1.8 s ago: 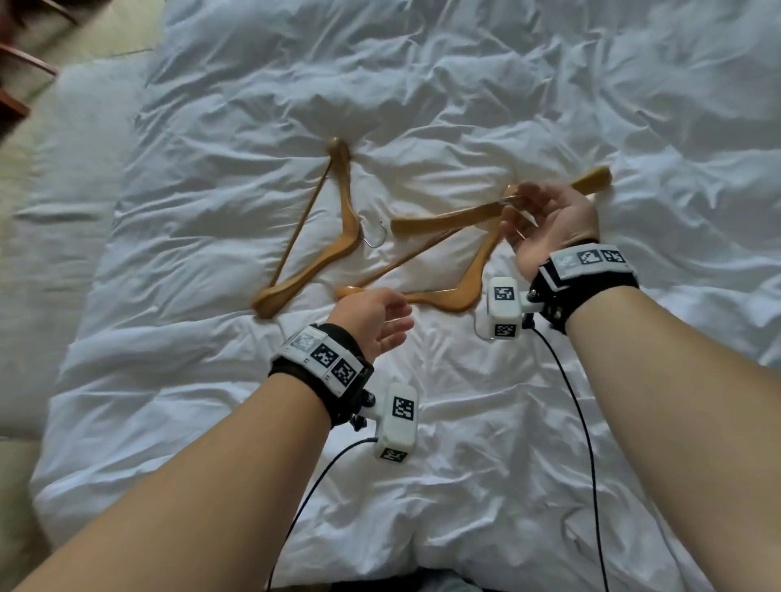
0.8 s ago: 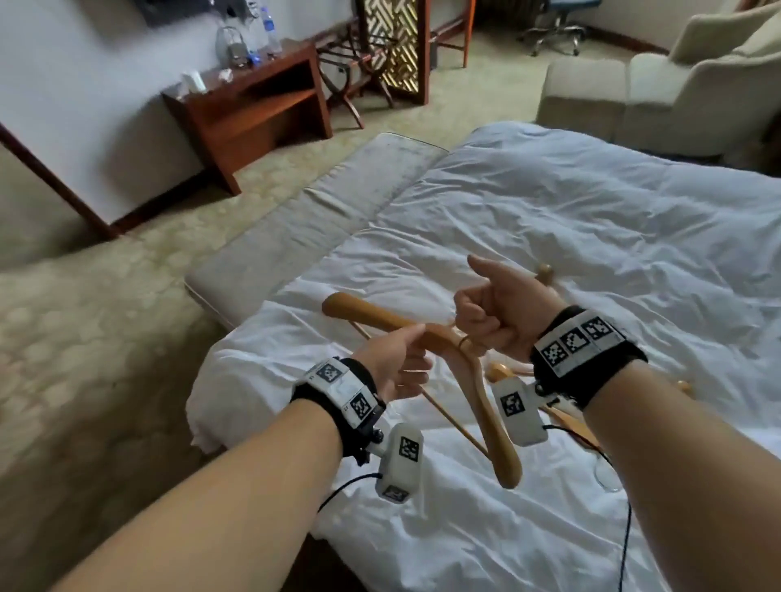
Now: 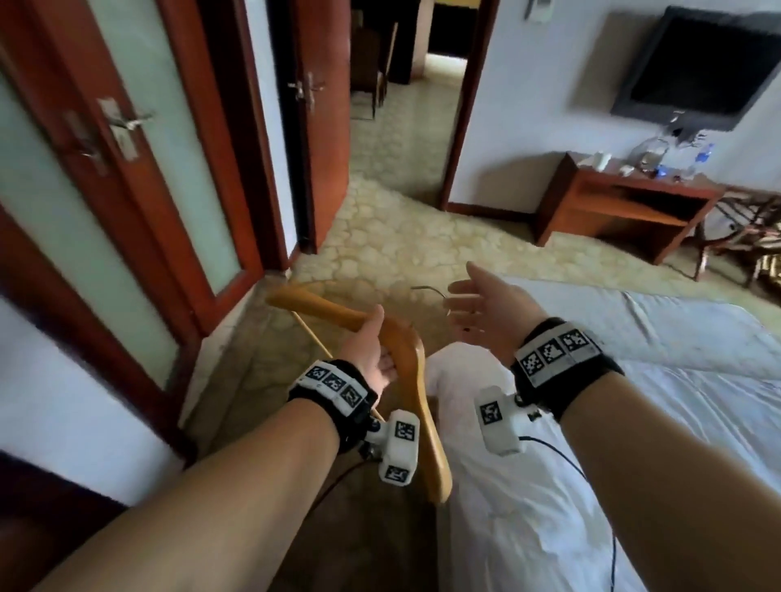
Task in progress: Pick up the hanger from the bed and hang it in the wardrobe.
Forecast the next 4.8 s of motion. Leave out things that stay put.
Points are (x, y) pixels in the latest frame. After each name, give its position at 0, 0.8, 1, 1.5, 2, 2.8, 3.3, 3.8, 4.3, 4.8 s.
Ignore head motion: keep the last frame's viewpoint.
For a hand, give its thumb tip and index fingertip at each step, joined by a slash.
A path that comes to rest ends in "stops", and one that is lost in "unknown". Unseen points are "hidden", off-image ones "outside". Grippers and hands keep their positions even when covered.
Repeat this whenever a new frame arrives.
wooden hanger: (404, 352) (26, 370) outside outside hidden hidden hidden hidden hidden hidden
left hand: (382, 305)/(391, 329) outside/(23, 350) outside unknown
right hand: (463, 266)/(446, 292) (47, 363)/(49, 379) outside outside unknown

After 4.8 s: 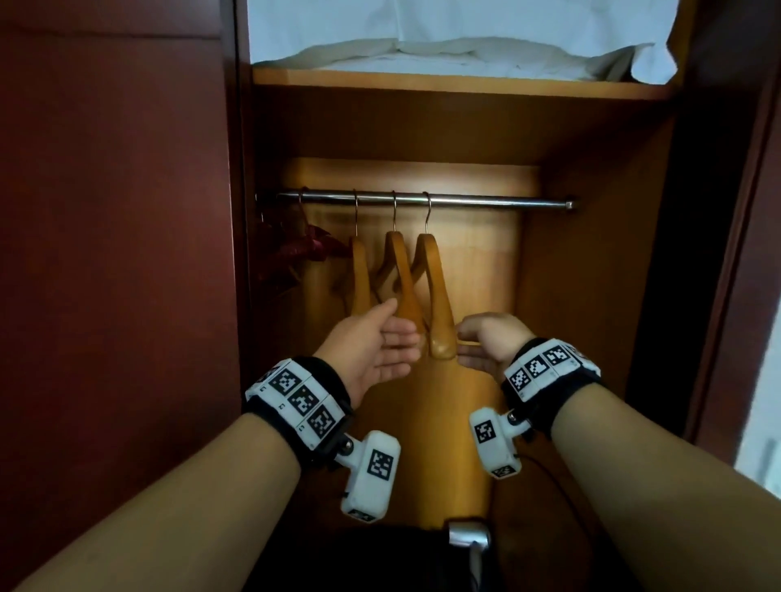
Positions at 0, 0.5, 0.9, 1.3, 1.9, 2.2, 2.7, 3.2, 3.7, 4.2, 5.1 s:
left hand: (395, 303)/(416, 330) (448, 367)/(471, 400) (704, 430)/(750, 490) unknown
right hand: (455, 330)/(452, 328) (524, 388)/(523, 379) outside unknown

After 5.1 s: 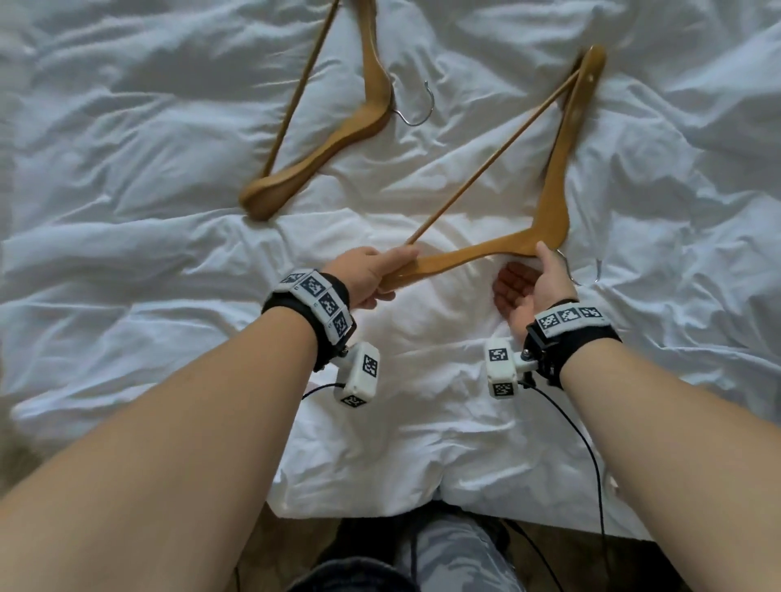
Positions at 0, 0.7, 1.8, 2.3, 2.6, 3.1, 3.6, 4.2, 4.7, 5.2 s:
wooden hanger: (545, 229) (342, 360) hidden hidden hidden hidden hidden hidden hidden hidden
left hand: (420, 250)/(402, 273) (250, 438)/(268, 449) unknown
right hand: (533, 240)/(503, 262) (346, 348)/(346, 358) outside unknown

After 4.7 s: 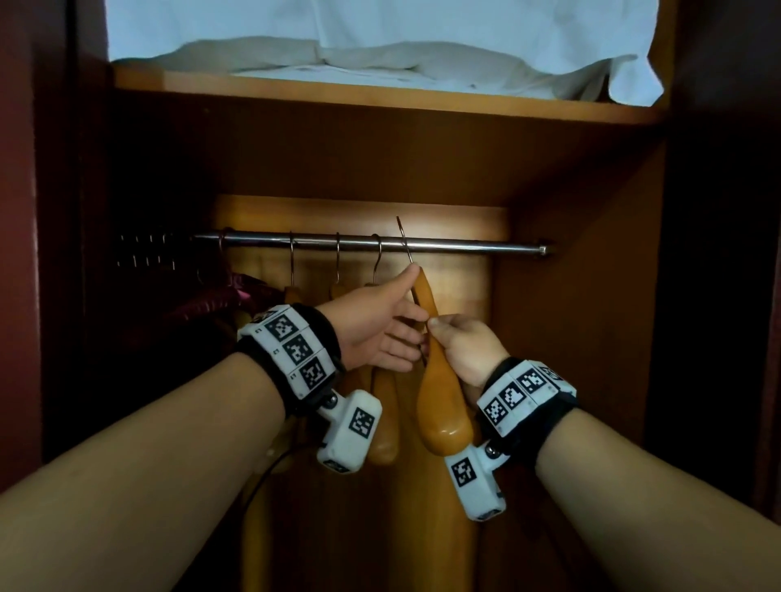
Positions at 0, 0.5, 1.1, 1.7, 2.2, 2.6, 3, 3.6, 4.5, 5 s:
wooden hanger: (433, 332) (415, 354) (405, 352) (428, 346) stops
left hand: (421, 267)/(428, 321) (420, 289)/(414, 339) (394, 321)/(405, 358) (602, 396)/(628, 462) unknown
right hand: (427, 319)/(423, 332) (408, 338)/(407, 346) (422, 389)/(439, 374) (627, 548)/(625, 478) unknown

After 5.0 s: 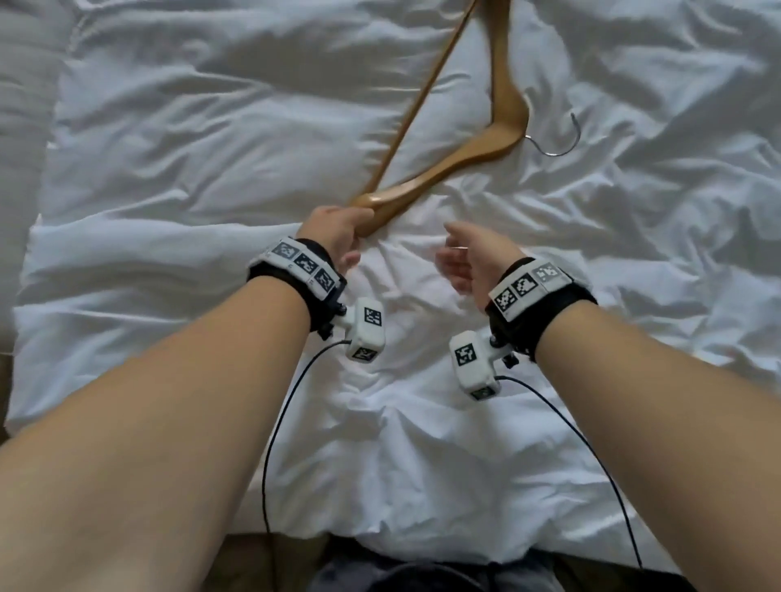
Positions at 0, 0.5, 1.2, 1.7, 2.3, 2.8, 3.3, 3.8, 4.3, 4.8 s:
wooden hanger: (503, 128) (502, 145) outside outside outside hidden hidden hidden hidden hidden
left hand: (377, 215)/(366, 216) (412, 210)/(378, 221) (345, 498)/(328, 479) outside outside unknown
right hand: (443, 225)/(448, 242) (443, 227)/(455, 253) (397, 374)/(396, 406) outside outside unknown

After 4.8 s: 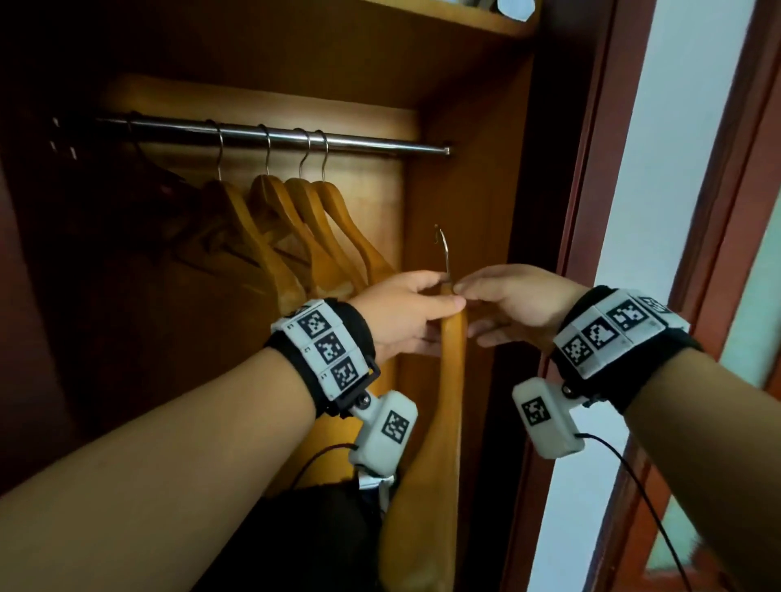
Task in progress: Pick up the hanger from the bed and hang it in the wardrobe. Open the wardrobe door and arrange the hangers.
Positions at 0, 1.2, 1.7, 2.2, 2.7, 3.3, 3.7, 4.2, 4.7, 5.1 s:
wooden hanger: (453, 348) (384, 188) (385, 201) (382, 217) (383, 219) (383, 217) (385, 213) (385, 213) (385, 213) hidden
left hand: (459, 304)/(456, 284) (385, 137)/(379, 143) (359, 149)/(350, 140) (311, 138)/(315, 130) (321, 165)/(312, 124) (331, 180)/(324, 130) (337, 177)/(327, 130) (282, 220)/(270, 190) (74, 417)/(81, 387) outside
right hand: (459, 287)/(451, 293) (373, 190)/(374, 137) (378, 197)/(387, 160) (377, 214)/(378, 186) (375, 221)/(380, 195) (386, 236)/(388, 201) (386, 217)/(397, 191) (314, 217)/(310, 183) (162, 419)/(164, 388) outside

